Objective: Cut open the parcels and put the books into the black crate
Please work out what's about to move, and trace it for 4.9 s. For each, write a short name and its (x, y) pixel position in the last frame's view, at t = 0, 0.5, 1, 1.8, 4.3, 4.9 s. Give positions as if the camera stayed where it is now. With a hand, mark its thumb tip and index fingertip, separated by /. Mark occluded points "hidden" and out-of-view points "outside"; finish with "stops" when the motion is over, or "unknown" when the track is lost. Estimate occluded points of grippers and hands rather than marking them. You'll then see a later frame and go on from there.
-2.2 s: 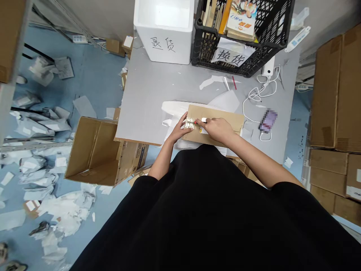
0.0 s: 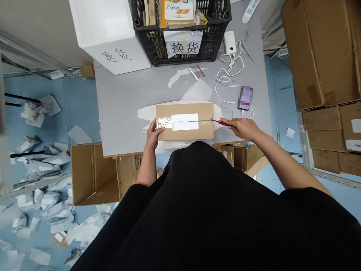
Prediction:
small taped cardboard box with white labels: (185, 121) (186, 121) (186, 122) (186, 122) (190, 110) (181, 114)
red and black utility knife: (225, 123) (233, 130) (227, 129) (226, 137) (215, 133) (215, 133)
left hand: (164, 128)/(158, 116) (168, 127)/(158, 113) (184, 142)/(171, 118) (184, 141)/(171, 118) unknown
right hand: (230, 127)/(220, 119) (232, 130)/(230, 117) (225, 130)/(224, 117) (225, 138)/(223, 126) (217, 102)/(214, 101) (191, 108)/(189, 104)

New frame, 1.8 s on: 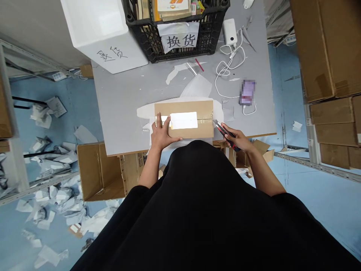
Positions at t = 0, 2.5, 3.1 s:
small taped cardboard box with white labels: (184, 120) (188, 108) (179, 113)
red and black utility knife: (226, 135) (214, 131) (214, 131)
right hand: (225, 136)/(222, 123) (216, 99)/(212, 97) (189, 106)/(187, 101)

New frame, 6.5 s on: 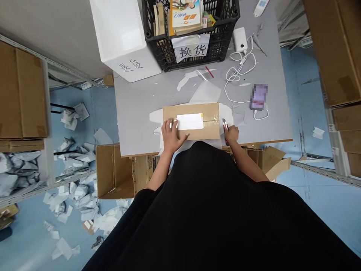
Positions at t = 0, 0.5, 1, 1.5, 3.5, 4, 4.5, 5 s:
red and black utility knife: (226, 131) (225, 133) (233, 128) (232, 128) (196, 131) stops
left hand: (188, 135)/(178, 122) (195, 140)/(182, 122) (196, 140)/(182, 121) (196, 139)/(182, 121) (166, 130)/(166, 123) (168, 127)/(170, 123) (169, 127)/(172, 129) (173, 131)/(174, 133)
right hand: (226, 130)/(228, 129) (222, 129)/(223, 127) (227, 124)/(225, 114) (226, 127)/(224, 118) (216, 128)/(214, 125) (214, 127)/(214, 123) (219, 115)/(217, 121) (218, 126)/(219, 129)

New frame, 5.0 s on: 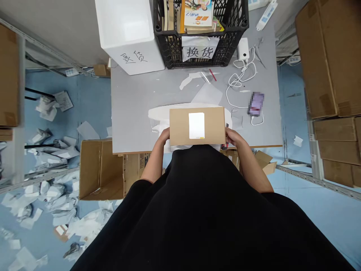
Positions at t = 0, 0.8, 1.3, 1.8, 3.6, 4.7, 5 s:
red and black utility knife: (227, 135) (227, 135) (227, 135) (227, 135) (161, 120) (163, 119) (190, 119)
right hand: (220, 128)/(221, 131) (217, 129)/(217, 128) (221, 119)/(224, 122) (219, 117)/(220, 122) (189, 121)/(184, 117) (188, 120)/(184, 118) (207, 120)/(201, 118)

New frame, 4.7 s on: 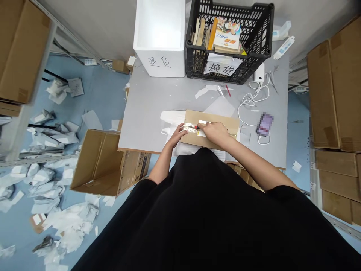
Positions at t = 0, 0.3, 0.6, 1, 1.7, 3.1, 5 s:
red and black utility knife: (197, 127) (217, 131) (240, 135) (262, 142) (260, 155) (268, 161) (259, 158)
left hand: (187, 131)/(186, 123) (187, 131)/(186, 123) (187, 131)/(186, 125) (189, 131)/(188, 126) (191, 132)/(184, 119) (217, 149)/(212, 128) (187, 111)/(192, 119)
right hand: (205, 130)/(200, 126) (223, 132)/(216, 130) (244, 138)/(235, 135) (258, 143)/(247, 138) (248, 147)/(243, 141) (249, 153)/(245, 143) (229, 152)/(228, 143)

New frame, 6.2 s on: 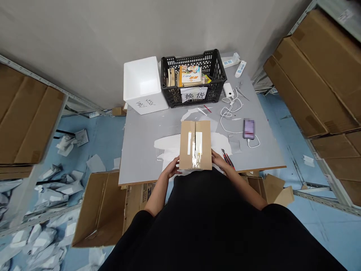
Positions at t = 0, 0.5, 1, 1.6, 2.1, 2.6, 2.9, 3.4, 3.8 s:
red and black utility knife: (227, 159) (227, 159) (227, 159) (227, 159) (226, 158) (231, 157) (237, 153) (238, 149) (236, 149)
left hand: (182, 157)/(184, 159) (182, 125)/(185, 125) (174, 129)/(179, 130) (171, 158)/(173, 156) (170, 153)/(171, 150) (201, 154)/(196, 142) (208, 160)/(202, 143) unknown
right hand: (209, 160)/(207, 146) (205, 171)/(206, 155) (224, 152)/(223, 148) unknown

